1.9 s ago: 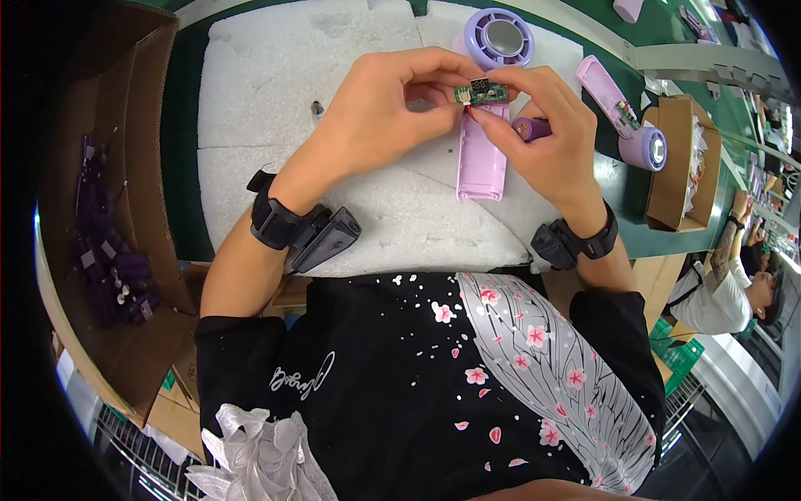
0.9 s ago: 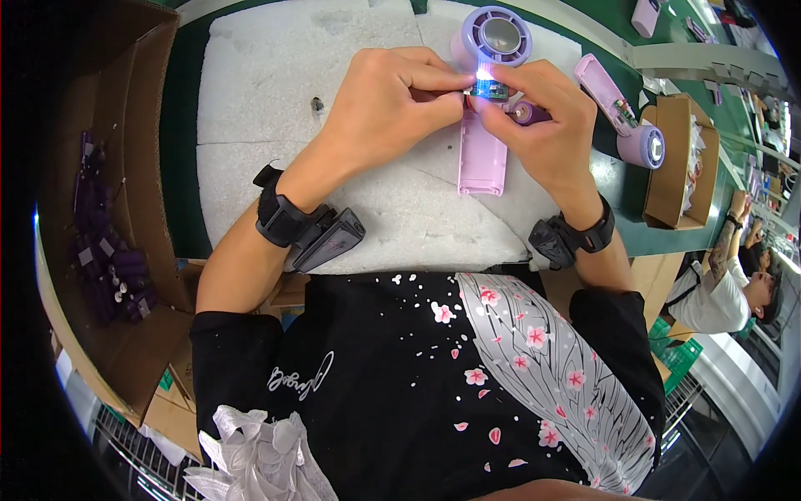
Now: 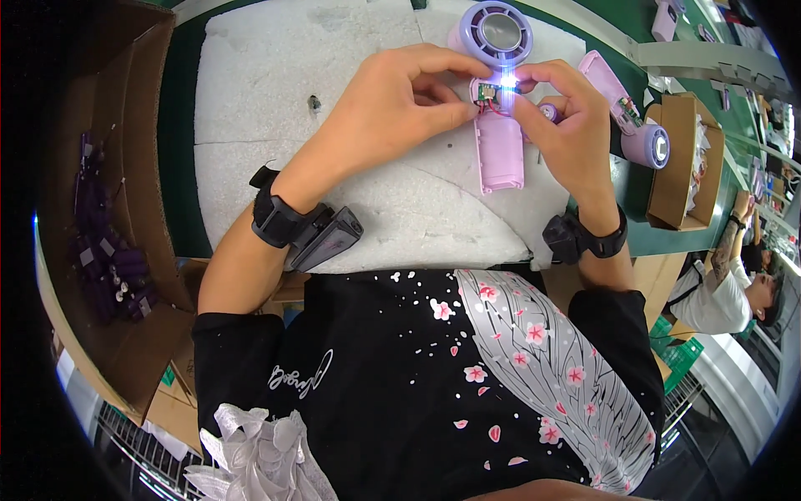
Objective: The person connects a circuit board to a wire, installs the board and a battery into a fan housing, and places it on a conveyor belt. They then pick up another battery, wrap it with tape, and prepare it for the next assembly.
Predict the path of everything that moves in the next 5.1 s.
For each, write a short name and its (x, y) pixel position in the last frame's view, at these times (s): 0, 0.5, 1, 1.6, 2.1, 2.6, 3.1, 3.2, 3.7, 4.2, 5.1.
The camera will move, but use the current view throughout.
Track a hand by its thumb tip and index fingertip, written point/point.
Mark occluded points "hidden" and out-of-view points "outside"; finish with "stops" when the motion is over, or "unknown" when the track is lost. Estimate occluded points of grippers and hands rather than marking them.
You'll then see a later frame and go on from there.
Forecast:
lilac handheld fan housing: (496, 105) (492, 105) (489, 105) (488, 105) (484, 97) (448, 73) (418, 63) (422, 60) (444, 69) (445, 63) (452, 65)
small green circuit board: (499, 89) (493, 103) (489, 99) (491, 99) (481, 109) (444, 90) (421, 79) (424, 76) (449, 87) (452, 82) (453, 81)
purple battery pack: (549, 113) (549, 121) (543, 124) (542, 123) (535, 169) (506, 152) (470, 134) (466, 139) (458, 140) (454, 130) (455, 125)
left hand: (468, 107)/(486, 75) (467, 116)/(483, 86) (458, 111)/(481, 80) (459, 99)/(483, 83) (453, 119)/(491, 98) (425, 103)/(450, 73) (403, 95)/(421, 66) (405, 90)/(420, 62) (425, 90)/(443, 70) (434, 94)/(457, 73) (438, 125)/(455, 74)
right hand: (513, 102)/(516, 76) (505, 110)/(509, 89) (500, 109)/(505, 90) (497, 105)/(503, 86) (500, 159)/(505, 125) (515, 217)/(462, 110) (470, 185)/(438, 102) (460, 188)/(437, 102) (454, 187)/(454, 119) (462, 174)/(465, 129) (454, 169)/(474, 121)

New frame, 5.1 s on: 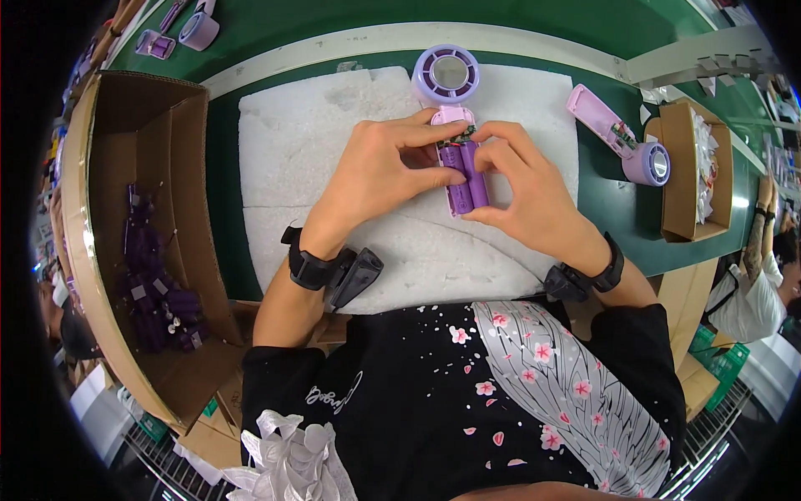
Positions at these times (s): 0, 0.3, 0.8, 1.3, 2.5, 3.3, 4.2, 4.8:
lilac handheld fan housing: (453, 123) (448, 117) (481, 135) (502, 132) outside outside hidden hidden
small green circuit board: (459, 135) (449, 133) (477, 154) hidden hidden hidden hidden hidden
purple battery pack: (463, 177) (460, 173) (490, 193) (507, 187) outside outside hidden hidden
lilac handheld fan housing: (622, 138) (622, 138) (622, 138) (622, 138) (575, 116) (489, 139) stops
small green circuit board: (622, 134) (622, 134) (622, 134) (622, 134) hidden (488, 143) stops
purple battery pack: hidden hidden hidden hidden hidden (549, 155) (533, 175) (543, 170)
left hand: (451, 177)/(460, 128) (449, 171)/(455, 121) (478, 183)/(489, 137) (498, 176)/(513, 131) (183, 170)/(179, 169) (458, 169)/(462, 140) (473, 158)/(477, 141) (476, 160)/(467, 143)
right hand: (470, 214)/(482, 170) (461, 194)/(471, 144) (486, 166)/(489, 158) (520, 219)/(506, 161) (586, 134)/(567, 87) (505, 150)/(511, 100) (495, 162)/(524, 163) (503, 154)/(510, 136)

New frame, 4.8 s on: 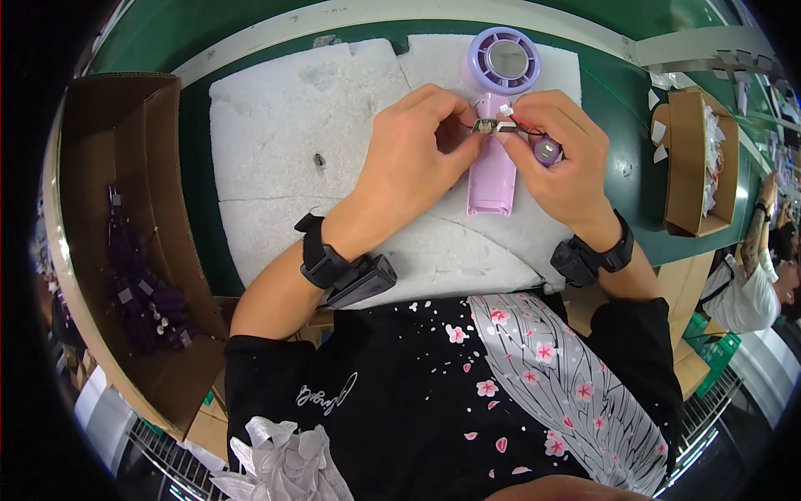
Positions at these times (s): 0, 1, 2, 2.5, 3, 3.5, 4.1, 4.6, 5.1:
purple battery pack: (547, 150) (556, 142) (556, 149) (557, 148) (558, 147) (561, 130) (568, 142) (563, 145) (555, 150)
left hand: (476, 139)/(466, 121) (481, 152)/(468, 145) (477, 146)/(481, 122) (478, 144)/(486, 107) (480, 143)/(485, 107) (483, 124)/(499, 117) (482, 133)/(499, 116) (479, 141)/(496, 112) (475, 142)/(495, 109)
right hand: (505, 133)/(512, 115) (510, 130)/(516, 110) (510, 139)/(516, 122) (510, 131)/(524, 113) (512, 128)/(527, 110) (515, 125)/(530, 108) (523, 127)/(528, 130) (516, 132)/(520, 129) (510, 147)/(516, 143)

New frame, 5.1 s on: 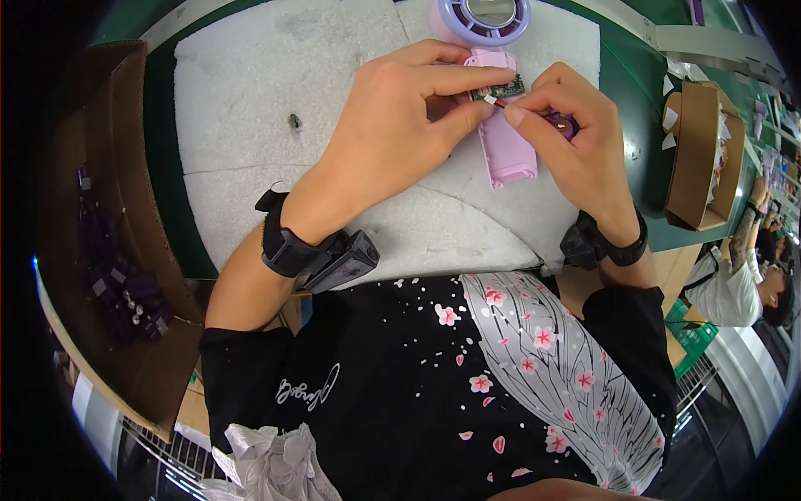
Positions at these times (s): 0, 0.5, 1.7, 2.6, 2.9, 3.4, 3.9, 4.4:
lilac handheld fan housing: (496, 78) (496, 78) (498, 77) (500, 77) (498, 81) (499, 95) (499, 93) (467, 62)
small green circuit board: (498, 89) (499, 89) (501, 89) (501, 88) (496, 98) (498, 111) (504, 109) (465, 61)
purple battery pack: (562, 125) (553, 133) (547, 140) (548, 139) (544, 139) (548, 131) (548, 122) (549, 107)
left hand: (474, 109)/(500, 74) (472, 111)/(501, 75) (465, 108)/(503, 73) (468, 107)/(505, 71) (464, 109)/(501, 78) (472, 123)/(501, 100) (469, 122)/(501, 99) (441, 81)/(481, 47)
right hand: (514, 117)/(519, 113) (511, 121)/(514, 114) (502, 121)/(503, 111) (504, 119)/(504, 109) (507, 121)/(510, 110) (508, 122)/(514, 82) (505, 116)/(510, 79) (533, 133)/(525, 67)

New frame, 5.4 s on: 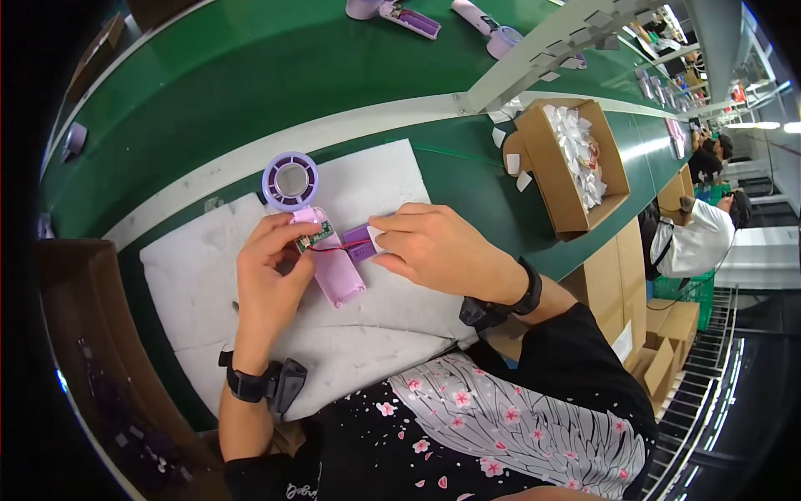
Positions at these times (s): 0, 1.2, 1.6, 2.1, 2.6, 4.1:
lilac handheld fan housing: (314, 228) (294, 208) (302, 217) (332, 197) (335, 203) (346, 196)
small green circuit board: (314, 235) (297, 217) (300, 229) (325, 215) (327, 221) (340, 219)
purple battery pack: (369, 239) (347, 226) (359, 228) (387, 218) (396, 252) (367, 250)
small white tape backing: (377, 237) hidden (448, 155) hidden hidden hidden
left hand: (306, 255)/(313, 227) (290, 237)/(296, 209) (292, 245)/(297, 216) (318, 235)/(324, 201) (327, 239)/(327, 205) (323, 233)/(339, 201)
right hand: (390, 255)/(393, 245) (371, 238)/(371, 225) (472, 160)/(471, 149) (387, 230)/(366, 199) (411, 278)/(352, 223) (384, 280)/(370, 245)

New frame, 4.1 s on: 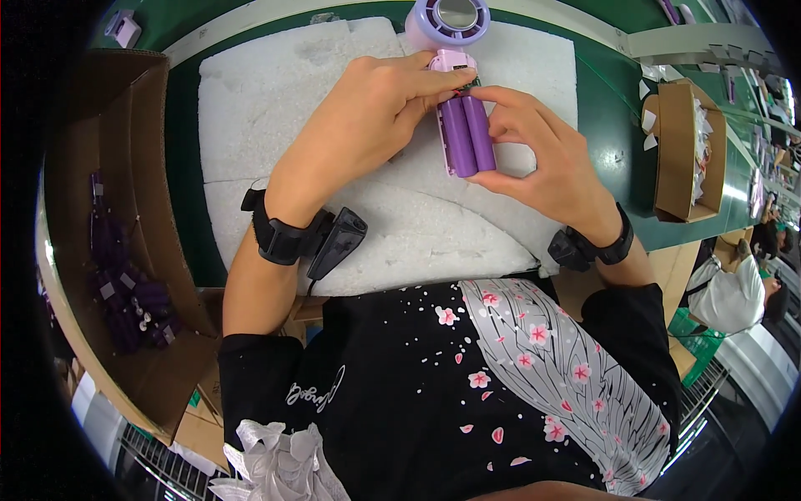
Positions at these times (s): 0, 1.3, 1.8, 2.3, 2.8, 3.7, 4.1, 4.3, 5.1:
lilac handheld fan housing: (456, 75) (468, 90) (475, 88) outside stops
small green circuit board: (466, 86) (464, 108) (471, 100) hidden hidden hidden hidden hidden hidden
purple battery pack: (467, 134) (471, 151) (477, 149) outside stops
purple battery pack: hidden hidden hidden hidden hidden (479, 91) (478, 82) (480, 78) (446, 76)
left hand: (439, 94)/(473, 69) (464, 143)/(477, 92) (473, 125)/(490, 81) (268, 52)/(260, 21) (161, 204)/(155, 200) (433, 39)/(444, 41) (425, 38)/(436, 21) (461, 51)/(474, 50) (439, 32)/(445, 39)
right hand: (480, 171)/(488, 127) (481, 128)/(476, 112) (487, 173)/(485, 113) (501, 65)/(497, 39) (480, 77)/(478, 67) (463, 93)/(460, 62) (459, 100)/(465, 60) (467, 94)/(478, 48) (443, 85)/(444, 77)

